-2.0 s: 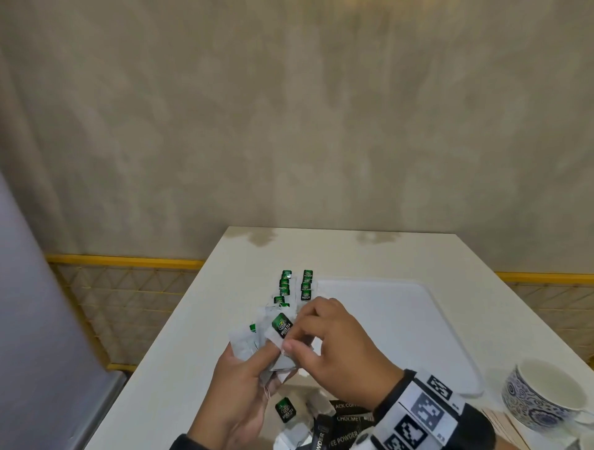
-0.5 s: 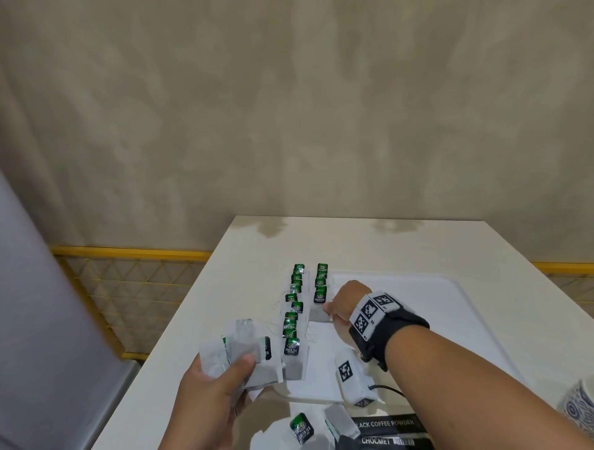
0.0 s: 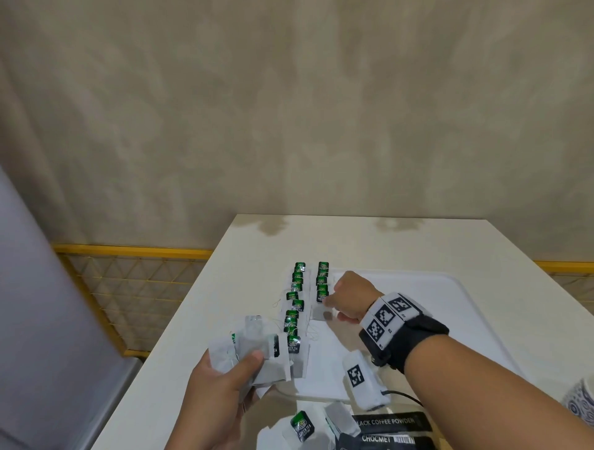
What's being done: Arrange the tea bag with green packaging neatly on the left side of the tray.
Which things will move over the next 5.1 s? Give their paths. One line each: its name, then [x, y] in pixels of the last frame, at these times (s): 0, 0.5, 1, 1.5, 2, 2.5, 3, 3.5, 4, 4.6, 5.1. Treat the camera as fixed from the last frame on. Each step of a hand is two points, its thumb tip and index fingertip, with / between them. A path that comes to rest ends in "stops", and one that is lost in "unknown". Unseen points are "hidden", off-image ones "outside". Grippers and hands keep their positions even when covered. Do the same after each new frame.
bunch of green-tagged tea bags: [246, 359] [263, 356] [279, 393] [259, 365] [249, 366] [252, 367] [247, 353] [235, 360] [231, 361] [239, 361] [243, 352]
green-tagged tea bag: [252, 339] [280, 326] [303, 355] [325, 294] [324, 315] [322, 316] [322, 308] stops
green-tagged tea bag: hidden hidden hidden [284, 375] [276, 376] [279, 378] [286, 359] [325, 344] [327, 328] [321, 328] [322, 326]
green-tagged tea bag: hidden hidden hidden hidden hidden hidden hidden [265, 363] [261, 364] [268, 366] [284, 349]
left hand: [261, 350]/[251, 332] [297, 352]/[279, 321] [298, 408]/[321, 357] [288, 367]/[278, 346] [271, 361]/[261, 344] [273, 360]/[263, 345] [275, 346]/[265, 331] [254, 344]/[241, 333] [249, 342]/[235, 334] [256, 346]/[245, 334] [276, 352]/[264, 327]
right hand: [326, 306]/[335, 300] [284, 327]/[300, 326] [306, 342]/[273, 312] [323, 294]/[319, 289] [324, 316]/[335, 307] [319, 317]/[335, 300] [294, 344]/[308, 351] [331, 341]/[336, 345] [335, 321]/[347, 326] [322, 325]/[342, 326] [290, 348]/[298, 357]

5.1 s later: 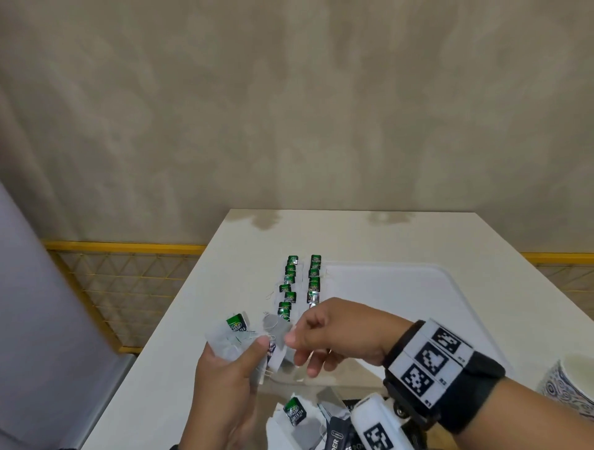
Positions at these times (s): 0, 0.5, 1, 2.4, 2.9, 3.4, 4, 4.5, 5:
bunch of green-tagged tea bags: [236, 341] [245, 341] [242, 343] [226, 351] [227, 351] [228, 351] [235, 346] [251, 340] [266, 355]
green-tagged tea bag: [277, 338] [290, 363] [311, 354] [319, 320] [313, 334] [312, 334] [313, 328] stops
green-tagged tea bag: hidden hidden hidden hidden hidden hidden [262, 356] [294, 358] [308, 338]
green-tagged tea bag: hidden hidden hidden hidden hidden hidden hidden [256, 339] [273, 354]
left hand: [268, 341]/[257, 317] [285, 352]/[264, 315] [261, 345]/[257, 323] [242, 348]/[231, 322] unknown
right hand: [282, 336]/[289, 345] [288, 343]/[294, 337] [314, 348]/[319, 345] [333, 327]/[335, 315] [322, 336]/[330, 333] [321, 337]/[332, 333] [302, 322]/[317, 332] [309, 355]/[302, 330] [307, 331]/[303, 310]

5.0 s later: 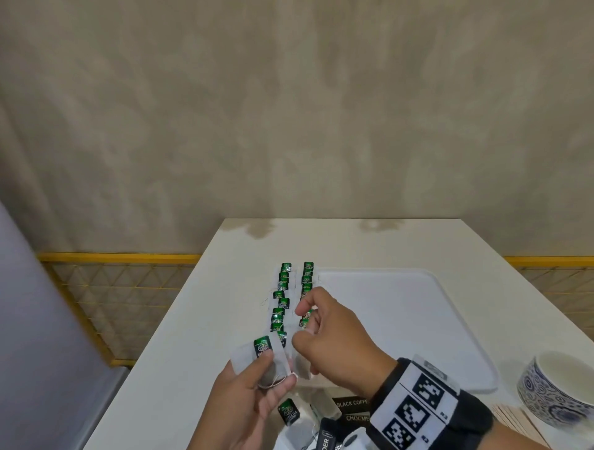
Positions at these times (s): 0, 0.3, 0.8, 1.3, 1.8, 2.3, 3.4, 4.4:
bunch of green-tagged tea bags: [260, 358] [257, 358] [259, 359] [236, 348] [234, 350] [258, 351] hidden hidden
green-tagged tea bag: [300, 340] [277, 358] [284, 356] [312, 342] [307, 343] hidden [308, 335] hidden
green-tagged tea bag: [266, 356] [260, 353] [250, 348] [241, 344] [241, 345] [268, 348] [308, 357] hidden
green-tagged tea bag: hidden hidden hidden [220, 356] [218, 356] [240, 354] [246, 379] [277, 355]
left hand: [276, 355]/[277, 340] [286, 355]/[294, 347] [287, 372]/[287, 339] [243, 351]/[246, 340] [240, 354]/[242, 340] [263, 356]/[268, 344] [250, 350]/[256, 355] [271, 340]/[286, 343]
right hand: [298, 333]/[295, 313] [289, 336]/[279, 320] [285, 372]/[299, 353] [323, 348]/[324, 347] [319, 350]/[324, 357] [283, 336]/[295, 347] [313, 361]/[331, 371] [268, 360]/[268, 324]

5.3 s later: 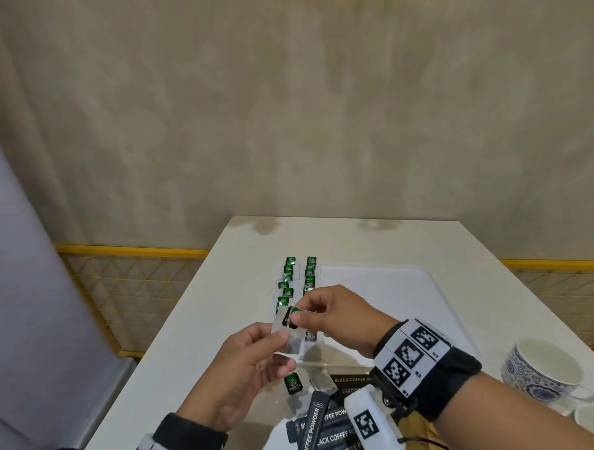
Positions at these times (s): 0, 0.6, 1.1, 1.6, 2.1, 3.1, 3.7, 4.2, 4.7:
green-tagged tea bag: [290, 328] [290, 339] [282, 342] [285, 340] stops
green-tagged tea bag: [296, 392] [296, 392] [296, 392] [296, 392] [296, 392] [288, 392] [291, 337] stops
green-tagged tea bag: [323, 382] [323, 382] [323, 382] [323, 382] [323, 382] [304, 379] [322, 327] [317, 315] [307, 340]
left hand: [289, 339]/[288, 339] [239, 342]/[241, 330] [241, 346]/[240, 333] [242, 346]/[237, 334] [274, 374]/[279, 380] [273, 385]/[269, 375] [279, 345]/[271, 344] [284, 333]/[305, 346] [296, 313]/[308, 341]
right hand: [289, 315]/[293, 320] [299, 330]/[299, 329] [284, 342]/[296, 325] [281, 338]/[299, 316] [320, 382]/[345, 370] [307, 378]/[313, 369] [334, 331]/[338, 338] [334, 315]/[334, 321] [329, 340]/[318, 336]

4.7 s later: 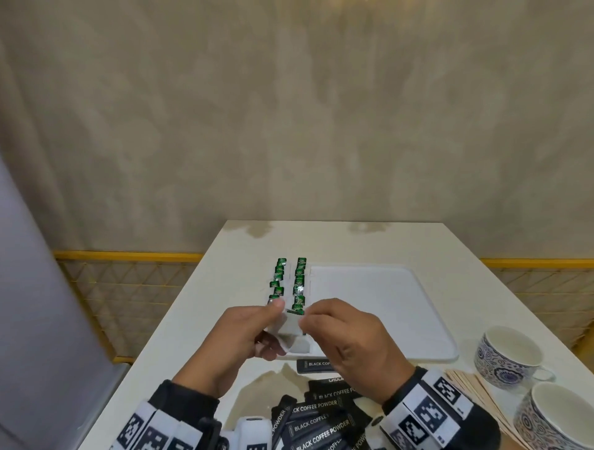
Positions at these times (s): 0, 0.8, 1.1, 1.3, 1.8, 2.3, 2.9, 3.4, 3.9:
green-tagged tea bag: [277, 327] [267, 317] [261, 316] [242, 312] [238, 324] [271, 332] [275, 338] stops
green-tagged tea bag: [291, 328] [288, 322] [282, 319] [295, 302] [300, 334] stops
left hand: [281, 303]/[293, 329] [286, 318]/[284, 334] [280, 314]/[282, 326] [262, 311]/[262, 324] [252, 328]/[248, 326] [261, 334]/[259, 313] [264, 342]/[270, 326] [264, 338]/[276, 329] [265, 336]/[271, 329]
right hand: [310, 327]/[301, 323] [286, 336]/[295, 340] [283, 326]/[293, 335] [299, 306]/[314, 314] [307, 336]/[320, 339] [306, 342]/[319, 348] [300, 352]/[321, 344] [302, 338]/[321, 339] [305, 344]/[318, 338]

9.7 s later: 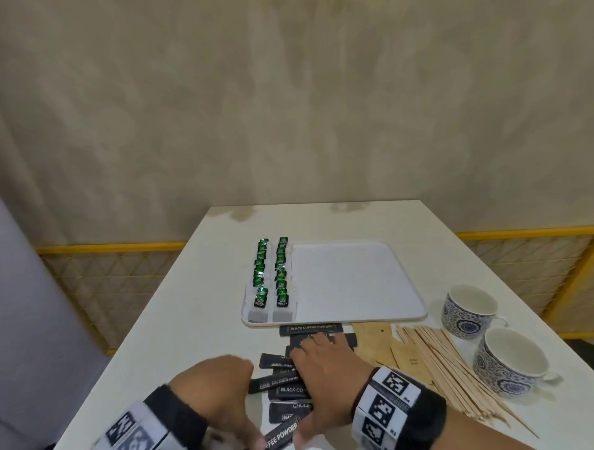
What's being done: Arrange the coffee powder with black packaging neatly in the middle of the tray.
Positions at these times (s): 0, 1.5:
bunch of black coffee sachets: [290, 388] [279, 354]
left hand: [261, 432]/[247, 391] [262, 376]/[231, 380]
right hand: [296, 434]/[296, 354] [292, 382]/[304, 373]

